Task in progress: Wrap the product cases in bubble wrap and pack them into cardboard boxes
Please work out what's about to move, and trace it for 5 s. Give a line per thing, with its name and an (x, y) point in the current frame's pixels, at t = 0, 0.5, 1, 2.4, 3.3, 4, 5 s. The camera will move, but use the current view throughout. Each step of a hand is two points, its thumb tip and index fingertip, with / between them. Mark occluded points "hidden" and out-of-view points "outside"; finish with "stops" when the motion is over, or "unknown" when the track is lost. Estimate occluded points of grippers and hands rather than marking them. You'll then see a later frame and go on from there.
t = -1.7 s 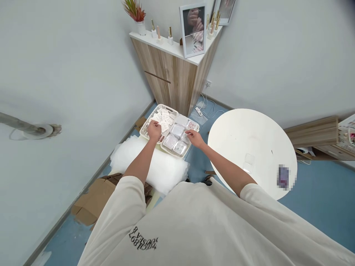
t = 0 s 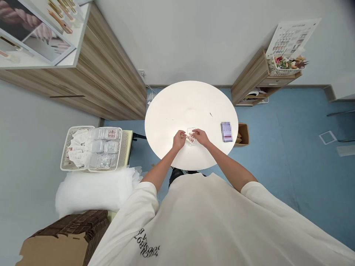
left hand: (185, 138)/(186, 134) (186, 134)/(187, 132) (189, 146)/(189, 142) (189, 135)/(187, 129) (186, 145)/(188, 137) (190, 150)/(191, 138) (168, 159)/(164, 149)
right hand: (194, 134)/(193, 132) (193, 138)/(193, 138) (197, 142)/(198, 143) (195, 133)/(196, 128) (195, 144)/(194, 136) (194, 148)/(193, 136) (176, 153)/(172, 147)

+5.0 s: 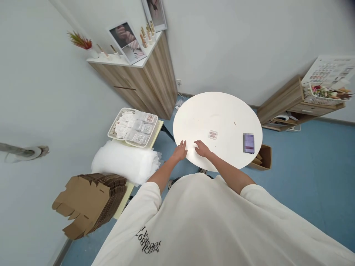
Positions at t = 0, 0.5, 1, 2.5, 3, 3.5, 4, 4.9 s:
bubble wrap sheet: hidden hidden (122, 162) (170, 161) (204, 149) (210, 149) (210, 145) (221, 146)
left hand: (188, 150)/(186, 142) (156, 169)/(155, 159) (142, 176)/(141, 168) (167, 166)/(169, 159) (195, 155)/(196, 149) (203, 158)/(204, 153) (201, 153)/(203, 148) (205, 150)/(208, 146)
right hand: (196, 148)/(194, 142) (163, 165)/(161, 162) (143, 168)/(141, 167) (183, 159)/(183, 152) (217, 149)/(218, 144) (220, 152)/(217, 149) (218, 158)/(216, 151) (228, 156)/(229, 156)

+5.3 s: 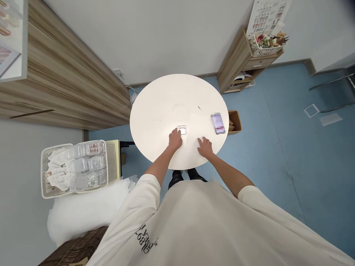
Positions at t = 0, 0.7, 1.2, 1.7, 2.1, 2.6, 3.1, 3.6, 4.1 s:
white card of press-on nails: (182, 130) (176, 136) (188, 142) (190, 139) (189, 140) (189, 140) hidden hidden hidden
small clear plastic case: (182, 130) (176, 136) (188, 142) (190, 139) (189, 140) (189, 140) (189, 138) (190, 137) (191, 134)
bubble wrap sheet: (194, 131) (186, 132) (189, 133) (189, 132) (187, 132) (187, 130) (187, 128) stops
left hand: (180, 139)/(181, 131) (175, 142)/(172, 131) (185, 148)/(187, 138) (185, 144)/(189, 136) (185, 148)/(186, 141) (183, 146)/(184, 145) (180, 141)/(183, 138) (184, 145)/(189, 140) (184, 142)/(189, 137)
right hand: (199, 147)/(199, 139) (194, 151)/(191, 141) (198, 153)/(196, 148) (197, 155)/(195, 151) (197, 152)/(195, 152) (196, 144)/(196, 145) (196, 140)/(196, 140) (195, 136)/(195, 138) (195, 136)/(195, 135)

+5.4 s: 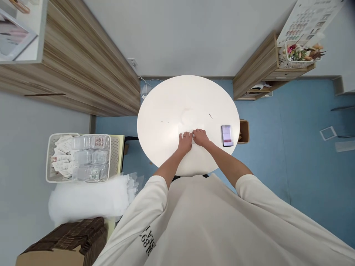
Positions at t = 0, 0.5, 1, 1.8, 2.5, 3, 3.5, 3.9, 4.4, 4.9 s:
small clear plastic case: (191, 134) (197, 143) (196, 141) (192, 137) (186, 139) (186, 139) (190, 136) stops
bubble wrap sheet: (191, 133) (195, 140) (193, 140) (189, 137) (185, 138) (185, 138) (190, 136) stops
left hand: (190, 144)/(193, 134) (190, 149)/(193, 139) (193, 148)/(198, 141) (190, 147)/(192, 142) (182, 146)/(178, 143) (185, 146)/(180, 143) (191, 146)/(190, 142) (189, 148)/(191, 141) (187, 151)/(192, 143) (188, 152)/(192, 143)
right hand: (195, 137)/(193, 135) (206, 143)/(207, 139) (201, 145)/(205, 143) (196, 146)/(195, 144) (192, 145)/(193, 143) (193, 146)/(191, 141) (194, 147)/(191, 141) (198, 151)/(190, 145) stops

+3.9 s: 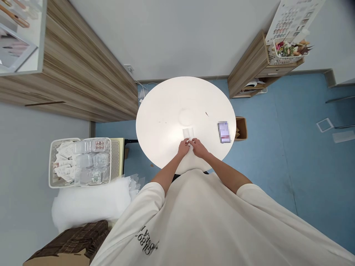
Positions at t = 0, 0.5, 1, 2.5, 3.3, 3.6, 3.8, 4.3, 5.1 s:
small clear plastic case: (189, 134) (188, 135) (189, 135) (187, 136) (164, 130) stops
bubble wrap sheet: (189, 134) (188, 134) (189, 134) (187, 136) (165, 130) stops
left hand: (188, 146)/(189, 140) (186, 150)/(190, 141) (187, 150)/(190, 141) (185, 148)/(184, 138) (162, 143)/(163, 133) (162, 144)/(163, 132) (161, 145)/(162, 132) (167, 165)/(166, 154) (146, 216)/(141, 206)
right hand: (196, 149)/(189, 144) (195, 149)/(190, 144) (195, 148)/(190, 145) (189, 139)/(192, 136) (167, 132)/(167, 129) (169, 141)/(165, 133) (173, 143)/(168, 133) (184, 160)/(180, 154) (158, 201)/(154, 194)

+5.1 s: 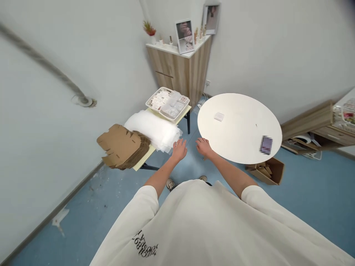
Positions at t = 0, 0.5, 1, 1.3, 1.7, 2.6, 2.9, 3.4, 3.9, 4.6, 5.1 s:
flat brown cardboard box blank: (119, 145) (119, 145) (123, 142) (124, 142) (123, 141) (112, 137) (123, 121) (188, 118) (230, 129) (236, 131) (233, 133)
left hand: (186, 148)/(187, 140) (137, 154)/(138, 149) (131, 158)/(128, 154) (128, 157)/(127, 153) (126, 159)/(129, 154) (109, 154)/(108, 143) (125, 144)/(123, 133) (184, 135)/(187, 126) (227, 142)/(227, 135) (229, 140)/(229, 136) (224, 141)/(225, 137)
right hand: (198, 146)/(195, 142) (150, 152)/(148, 149) (136, 151)/(134, 148) (136, 151)/(134, 148) (135, 150)/(136, 149) (119, 141)/(111, 135) (132, 135)/(124, 125) (192, 132)/(192, 121) (234, 143)/(235, 133) (236, 144)/(237, 138) (231, 147)/(233, 140)

